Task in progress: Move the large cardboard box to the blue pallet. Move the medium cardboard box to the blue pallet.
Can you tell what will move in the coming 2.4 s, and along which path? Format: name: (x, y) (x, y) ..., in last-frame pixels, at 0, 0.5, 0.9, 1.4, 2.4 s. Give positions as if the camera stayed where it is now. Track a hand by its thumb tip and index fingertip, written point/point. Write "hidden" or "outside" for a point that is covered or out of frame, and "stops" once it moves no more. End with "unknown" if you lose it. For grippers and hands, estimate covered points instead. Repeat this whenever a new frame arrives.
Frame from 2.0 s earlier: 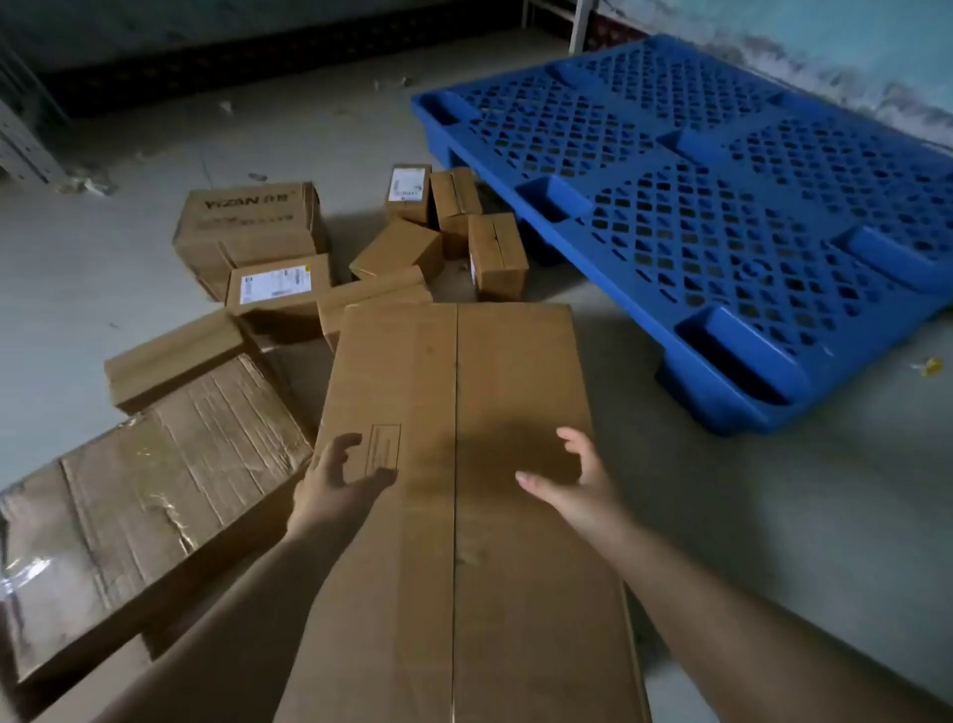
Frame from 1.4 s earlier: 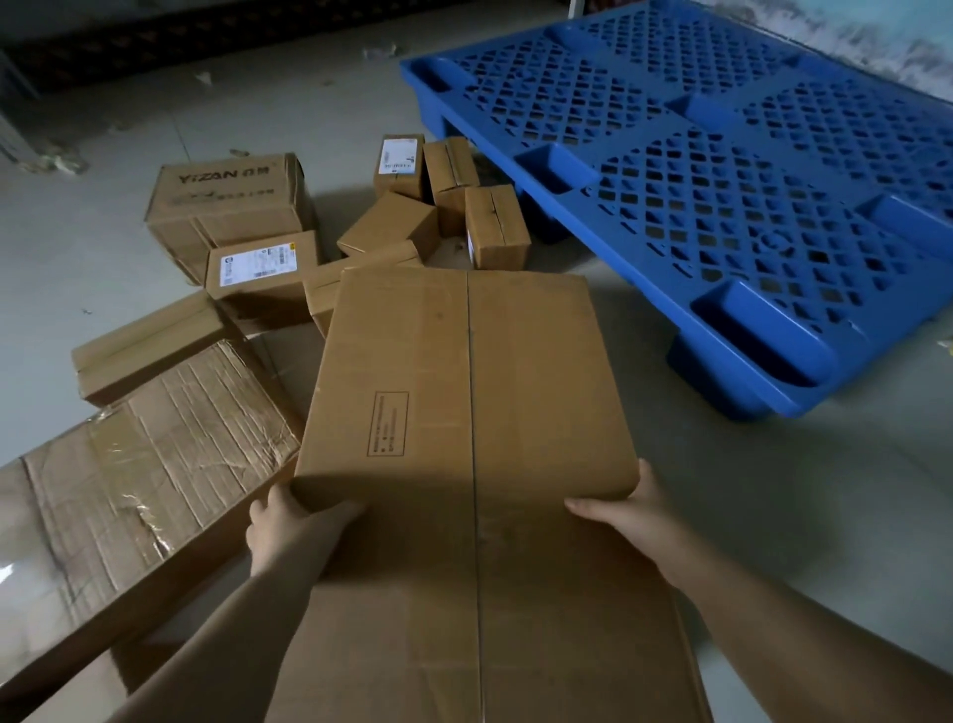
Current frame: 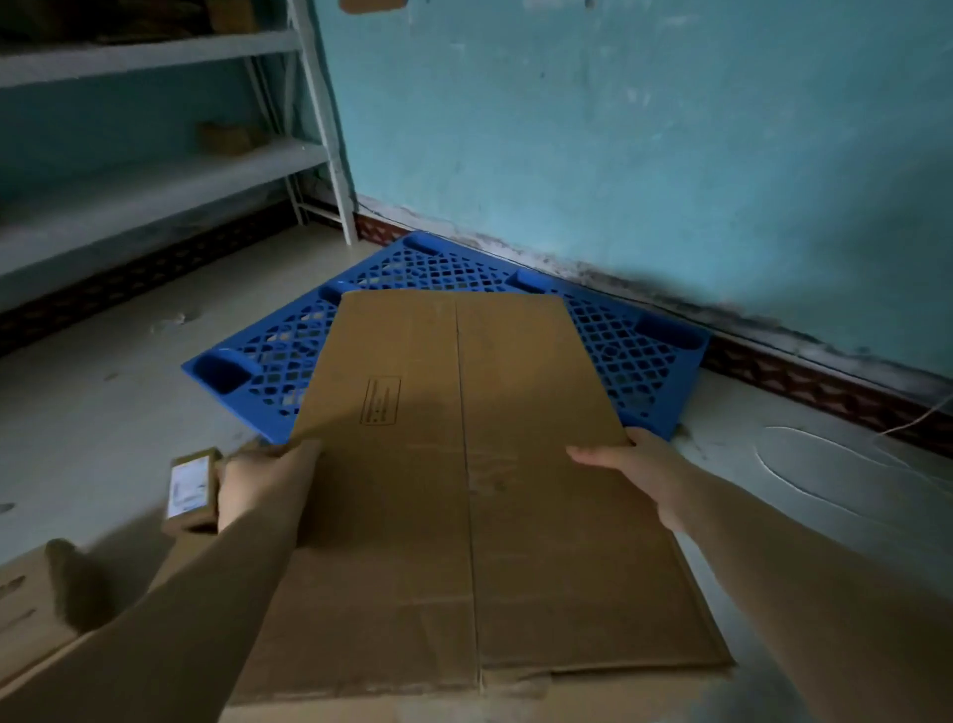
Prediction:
large plain cardboard box: (469, 477) (513, 425) (503, 418) (500, 381) hidden
left hand: (315, 441)/(310, 460) (488, 408)/(472, 398) (474, 432)/(474, 423) (454, 412)/(452, 400) outside
right hand: (556, 450)/(583, 435) (479, 537)/(491, 449) (461, 515)/(447, 458) (460, 460)/(461, 416) outside

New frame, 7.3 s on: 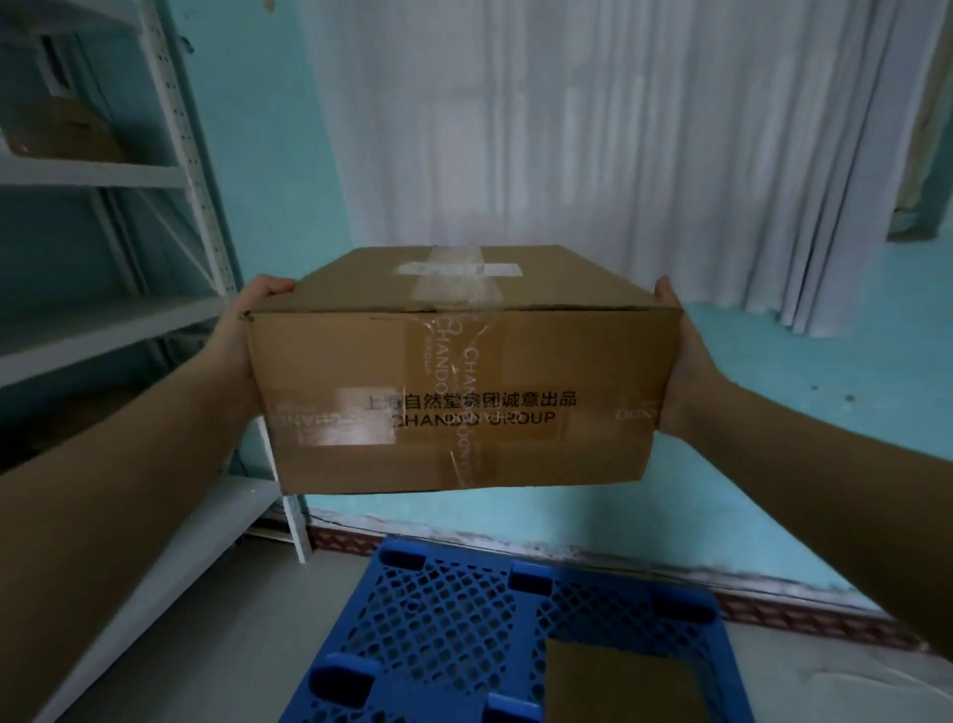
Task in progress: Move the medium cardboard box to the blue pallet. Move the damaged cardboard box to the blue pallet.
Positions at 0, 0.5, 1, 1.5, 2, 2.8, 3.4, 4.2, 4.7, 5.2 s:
medium CHANDO box with white label: hidden hidden (471, 600) (472, 701) (462, 702) hidden hidden hidden hidden hidden

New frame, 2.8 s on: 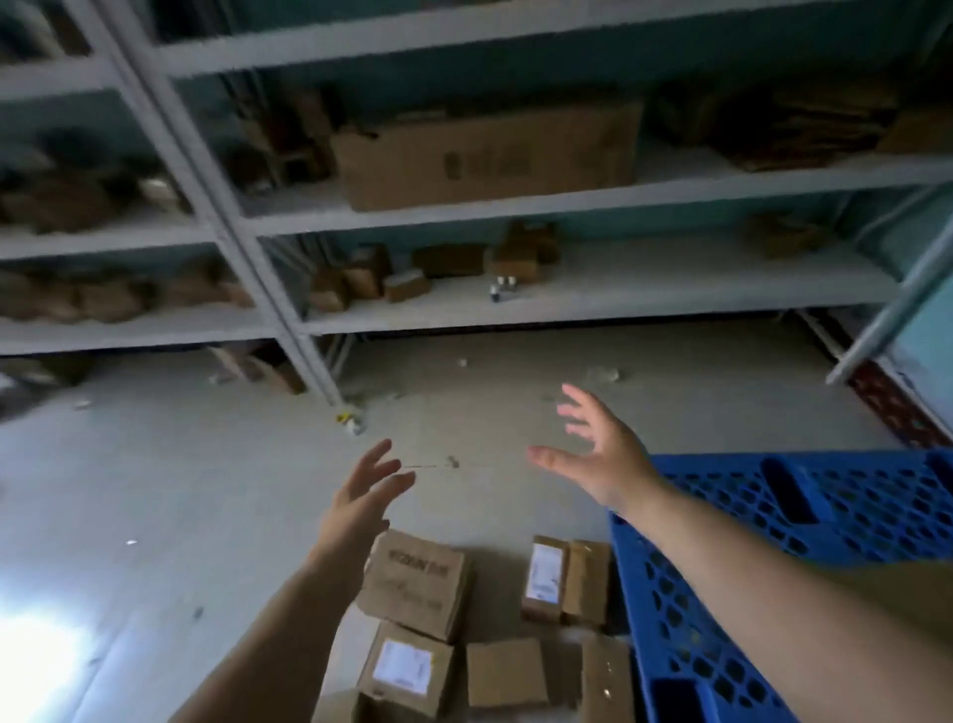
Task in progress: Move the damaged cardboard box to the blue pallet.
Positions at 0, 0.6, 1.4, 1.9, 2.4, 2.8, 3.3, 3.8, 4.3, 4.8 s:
left hand: (409, 475)/(401, 439) outside outside outside outside outside outside outside outside outside
right hand: (518, 455)/(554, 384) outside outside outside outside outside outside outside outside outside

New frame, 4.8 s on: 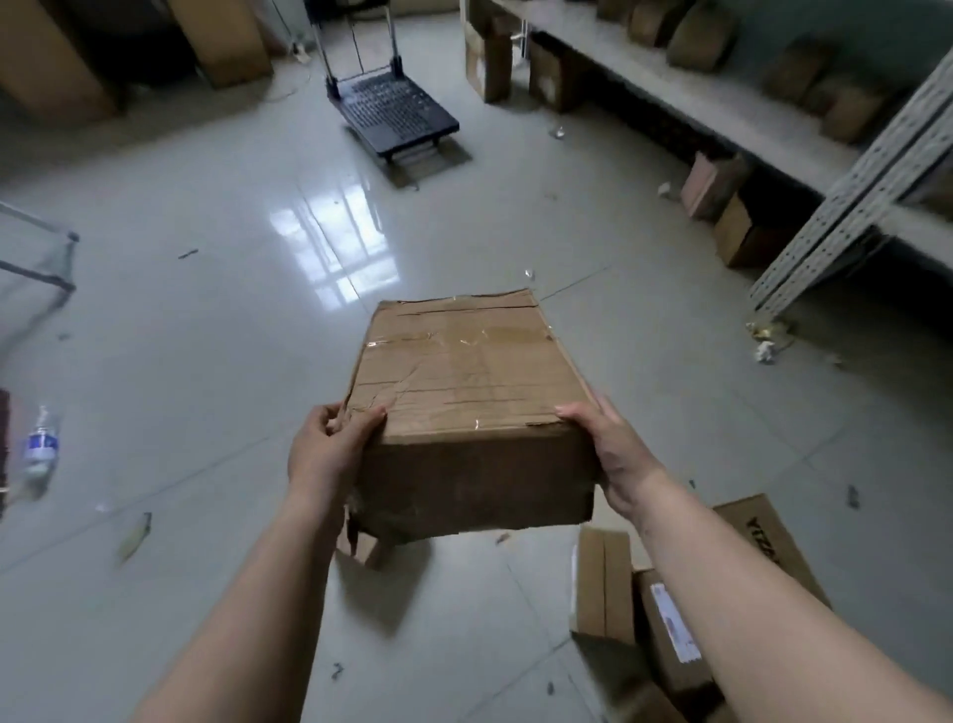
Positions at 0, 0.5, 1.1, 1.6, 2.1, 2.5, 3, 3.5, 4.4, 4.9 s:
damaged wrinkled cardboard box: (465, 410) hidden hidden hidden hidden hidden hidden hidden hidden outside

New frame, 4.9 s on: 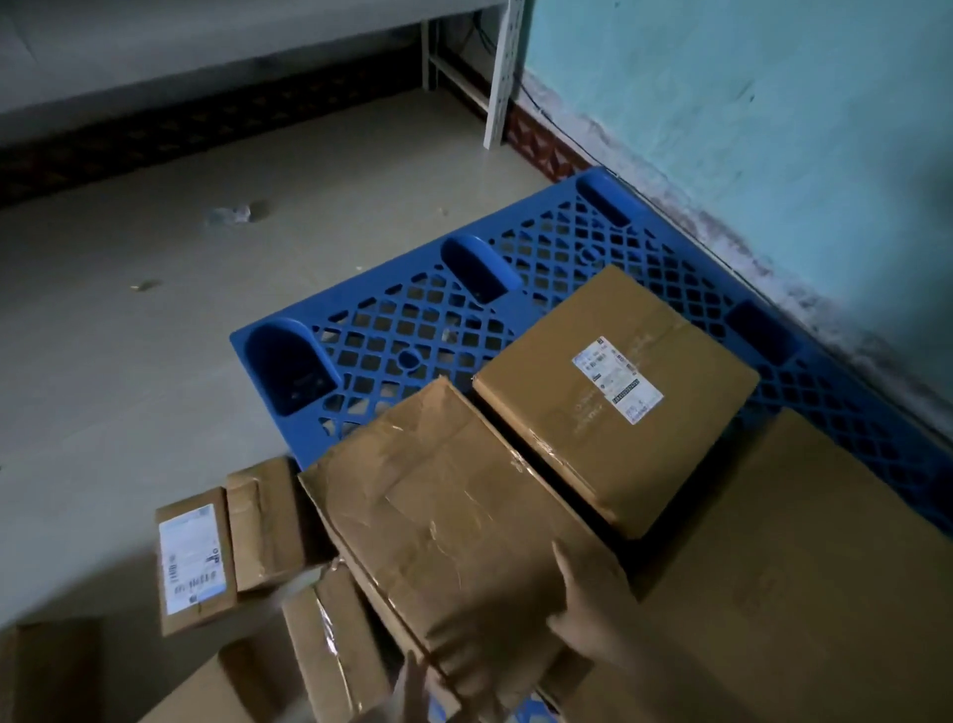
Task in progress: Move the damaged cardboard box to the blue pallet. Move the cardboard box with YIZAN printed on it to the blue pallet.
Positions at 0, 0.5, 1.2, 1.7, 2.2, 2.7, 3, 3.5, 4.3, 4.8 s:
damaged wrinkled cardboard box: (454, 537) (447, 526) (484, 454) stops
YIZAN printed cardboard box: (45, 674) (45, 674) (45, 674) (45, 674) (45, 674) (45, 674) outside outside hidden hidden
right hand: (539, 602)/(554, 529) (553, 505)/(601, 437) (448, 497)/(486, 422) outside outside outside outside outside unknown

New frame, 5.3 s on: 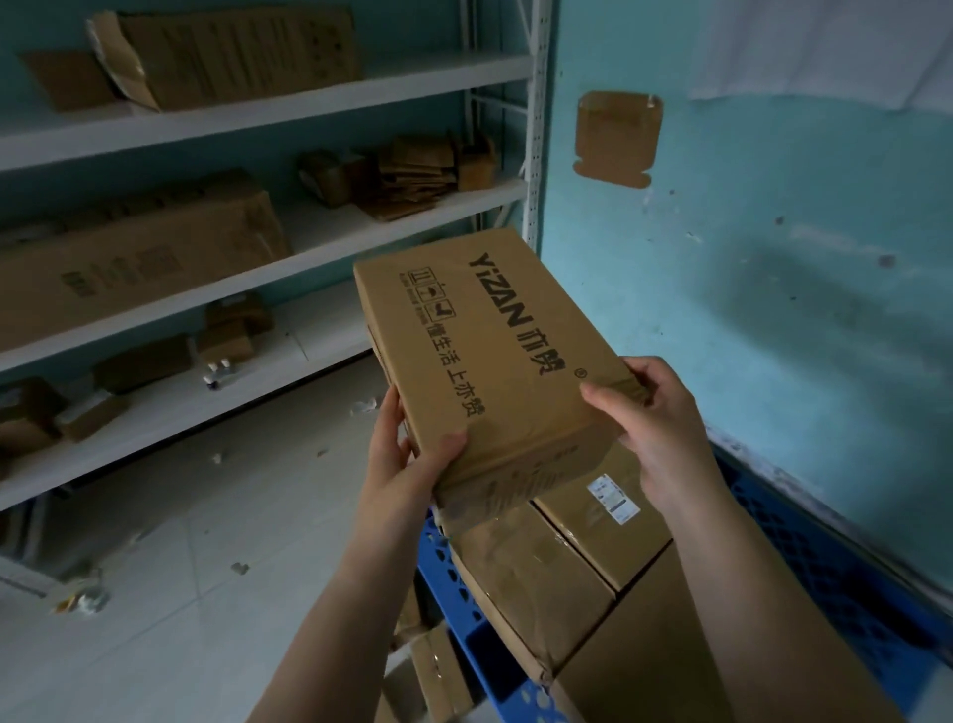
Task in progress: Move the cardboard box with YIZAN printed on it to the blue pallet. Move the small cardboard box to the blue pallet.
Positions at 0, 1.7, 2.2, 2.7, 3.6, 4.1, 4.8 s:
YIZAN printed cardboard box: (491, 365) (554, 569) (492, 542) hidden hidden hidden hidden
left hand: (464, 440)/(418, 366) (534, 584)/(512, 578) (262, 495)/(232, 474) unknown
right hand: (577, 389)/(597, 367) (562, 554)/(593, 537) (382, 440)/(402, 389) outside unknown

